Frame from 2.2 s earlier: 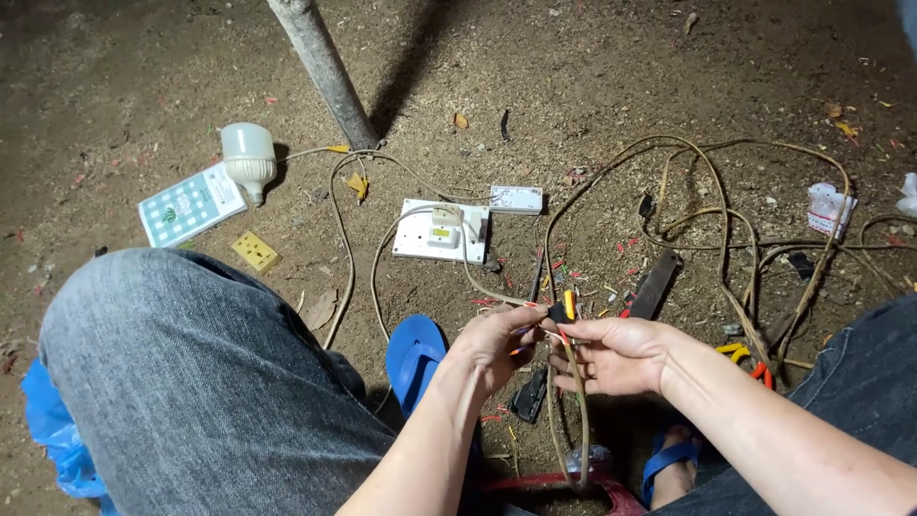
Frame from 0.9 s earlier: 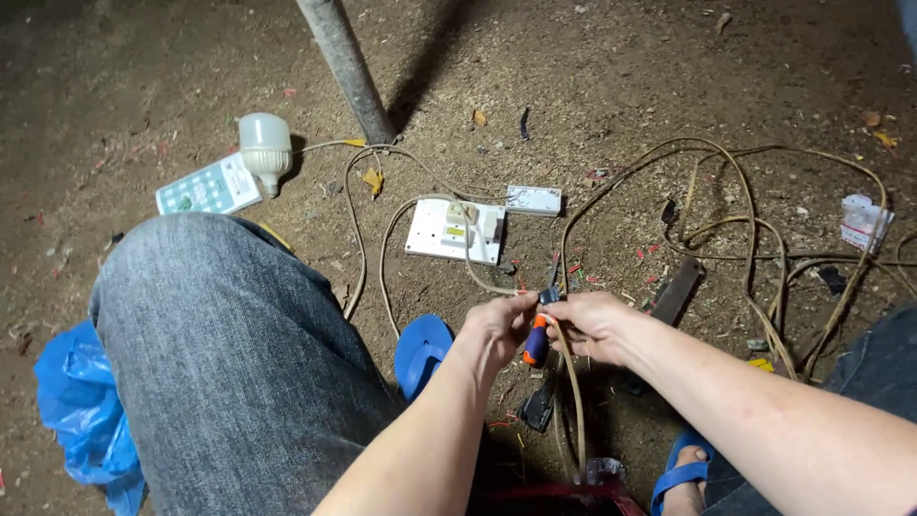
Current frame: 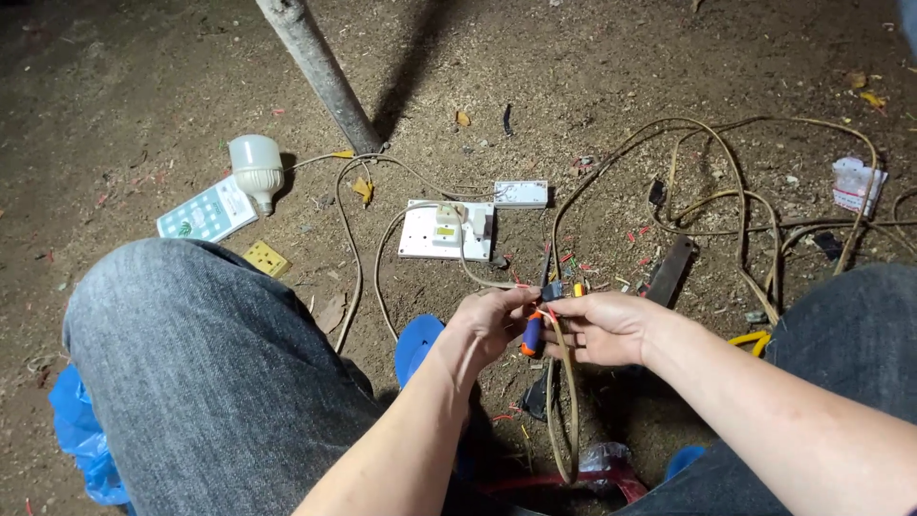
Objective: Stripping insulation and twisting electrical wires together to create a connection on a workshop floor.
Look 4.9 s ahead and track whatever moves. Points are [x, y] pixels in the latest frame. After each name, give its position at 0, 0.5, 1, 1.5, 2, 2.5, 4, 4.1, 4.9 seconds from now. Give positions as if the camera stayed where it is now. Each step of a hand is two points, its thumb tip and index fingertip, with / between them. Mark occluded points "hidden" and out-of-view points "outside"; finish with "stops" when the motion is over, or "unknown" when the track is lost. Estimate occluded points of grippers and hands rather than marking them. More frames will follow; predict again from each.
beige spliced electrical cable: [560, 338] [558, 348] [552, 364] [552, 339] stops
piece of black electrical tape: [552, 291] [543, 297] [529, 300] [531, 292] [533, 291] [539, 300] stops
left hand: [545, 295]/[528, 294] [539, 300]/[522, 301] [530, 303]/[517, 300] [529, 288]/[522, 285] [527, 286]/[521, 283] [535, 295]/[515, 285] stops
right hand: [547, 308]/[539, 314] [545, 307]/[543, 297] [518, 332]/[531, 306] [544, 293]/[548, 299] [538, 293]/[547, 298] [540, 296]/[549, 302] [539, 296]/[545, 297] [542, 299]/[549, 297] [541, 298]/[552, 300]

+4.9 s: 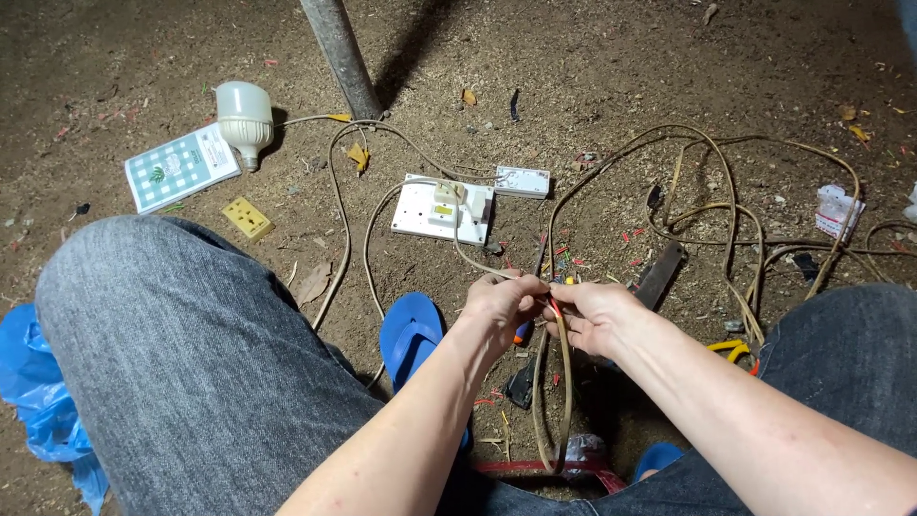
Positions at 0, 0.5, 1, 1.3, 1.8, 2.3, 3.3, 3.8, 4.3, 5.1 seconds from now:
beige spliced electrical cable: [562, 330] [553, 352] [574, 363] [569, 336] [573, 344] [579, 346] [580, 345] [584, 348] stops
piece of black electrical tape: [547, 290] [533, 287] [543, 289] [552, 289] [555, 292] [562, 297] [562, 296] [562, 300] [572, 300] [565, 294]
left hand: [545, 288]/[520, 276] [542, 288]/[533, 288] [552, 283]/[537, 284] [552, 282]/[532, 280] [557, 288]/[537, 283] [566, 301]/[551, 292] [562, 303]/[548, 296] [560, 305]/[546, 296] [566, 309]/[557, 297] [565, 304]/[554, 292]
right hand: [550, 286]/[558, 289] [543, 291]/[542, 287] [547, 299]/[547, 287] [556, 300]/[556, 291] [561, 309]/[561, 301] [570, 309]/[568, 305] [572, 303]/[570, 298] [568, 304]/[569, 310] [576, 302]/[569, 314] [569, 298]/[572, 305]

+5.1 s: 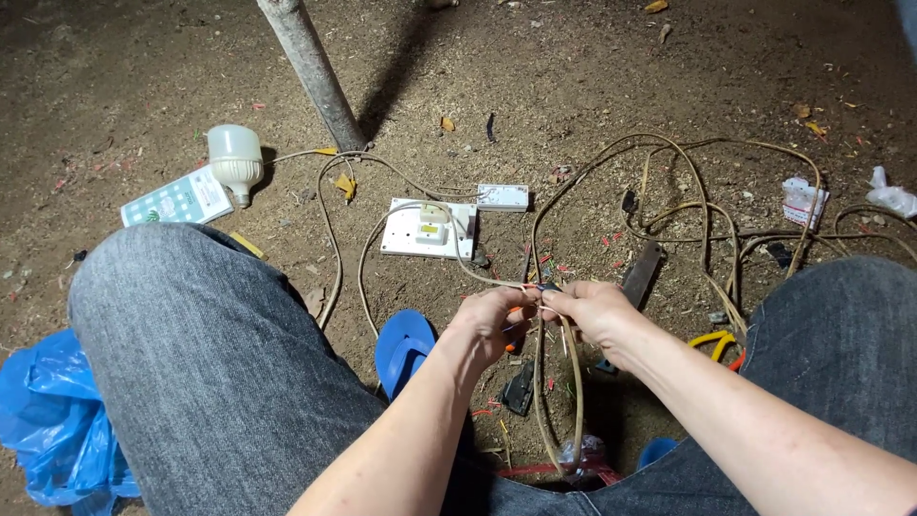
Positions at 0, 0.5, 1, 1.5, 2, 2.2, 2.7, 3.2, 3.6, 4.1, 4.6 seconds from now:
beige spliced electrical cable: [569, 335] [558, 335] [555, 332] [550, 343] [561, 351] [563, 349] [560, 337] [555, 335] [562, 335] [558, 335] [554, 325]
left hand: [542, 298]/[532, 289] [540, 289]/[529, 285] [544, 288]/[524, 284] [528, 286]/[513, 285] [534, 288]/[520, 284] [535, 288]/[521, 284] [540, 290]/[530, 283] [542, 287]/[531, 279] [545, 283]/[541, 277] [545, 276]/[535, 273] [525, 255]/[521, 259]

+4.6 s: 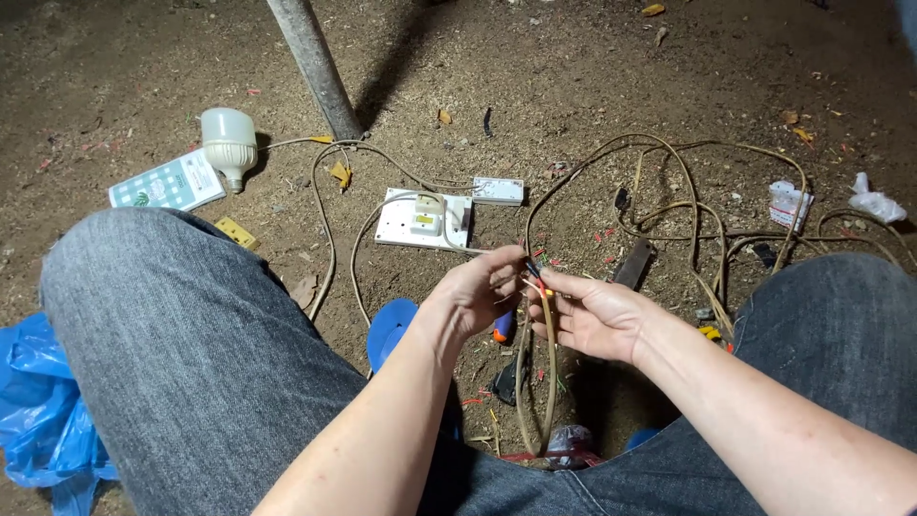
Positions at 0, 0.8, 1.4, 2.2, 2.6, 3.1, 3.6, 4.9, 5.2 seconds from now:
beige spliced electrical cable: [549, 315] [552, 306] [554, 306] [560, 309] [559, 312] [564, 315] [568, 316] [602, 296] [616, 298]
piece of black electrical tape: [532, 267] [524, 257] [526, 265] [533, 264] [532, 264] [537, 267] [545, 273] [579, 253] [589, 253]
left hand: [522, 246]/[518, 250] [494, 226]/[502, 221] [519, 260]/[500, 244] [530, 276]/[511, 254] [532, 273]/[510, 256] [542, 274]/[515, 259] [542, 277]/[529, 269] [585, 257]/[572, 255] [598, 258]/[584, 258]
right hand: [540, 276]/[539, 281] [536, 277]/[537, 281] [540, 274]/[544, 282] [545, 278]/[549, 287] [545, 276]/[548, 287] [551, 281]/[556, 290] [562, 287]/[566, 290] [603, 276]/[595, 279] [614, 277]/[606, 285]

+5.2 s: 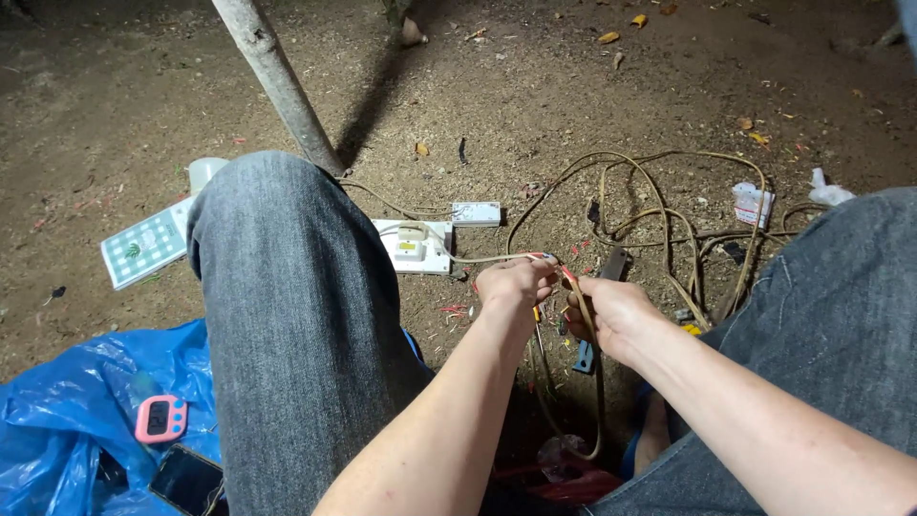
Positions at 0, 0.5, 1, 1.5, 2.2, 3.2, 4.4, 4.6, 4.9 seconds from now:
beige spliced electrical cable: [580, 300] [569, 301] [556, 311] [557, 307] [556, 306] [523, 313] [520, 320] [537, 325] [533, 310]
piece of black electrical tape: [552, 259] [543, 261] [532, 270] [529, 270] [529, 260] [496, 265] [499, 280] [509, 270] [506, 268]
left hand: [558, 263]/[546, 265] [540, 266]/[528, 266] [530, 271]/[516, 270] [527, 275]/[519, 273] [528, 263]/[510, 265] [496, 279]/[485, 281] [499, 288]/[487, 285] [505, 281]/[497, 279] [512, 271]/[499, 273]
right hand: [577, 280]/[572, 288] [565, 280]/[562, 290] [550, 284]/[546, 293] [547, 288]/[547, 294] [551, 286]/[546, 295] [517, 290]/[512, 298] [532, 289]/[530, 290] [523, 275]/[521, 286] [516, 262]/[523, 270]

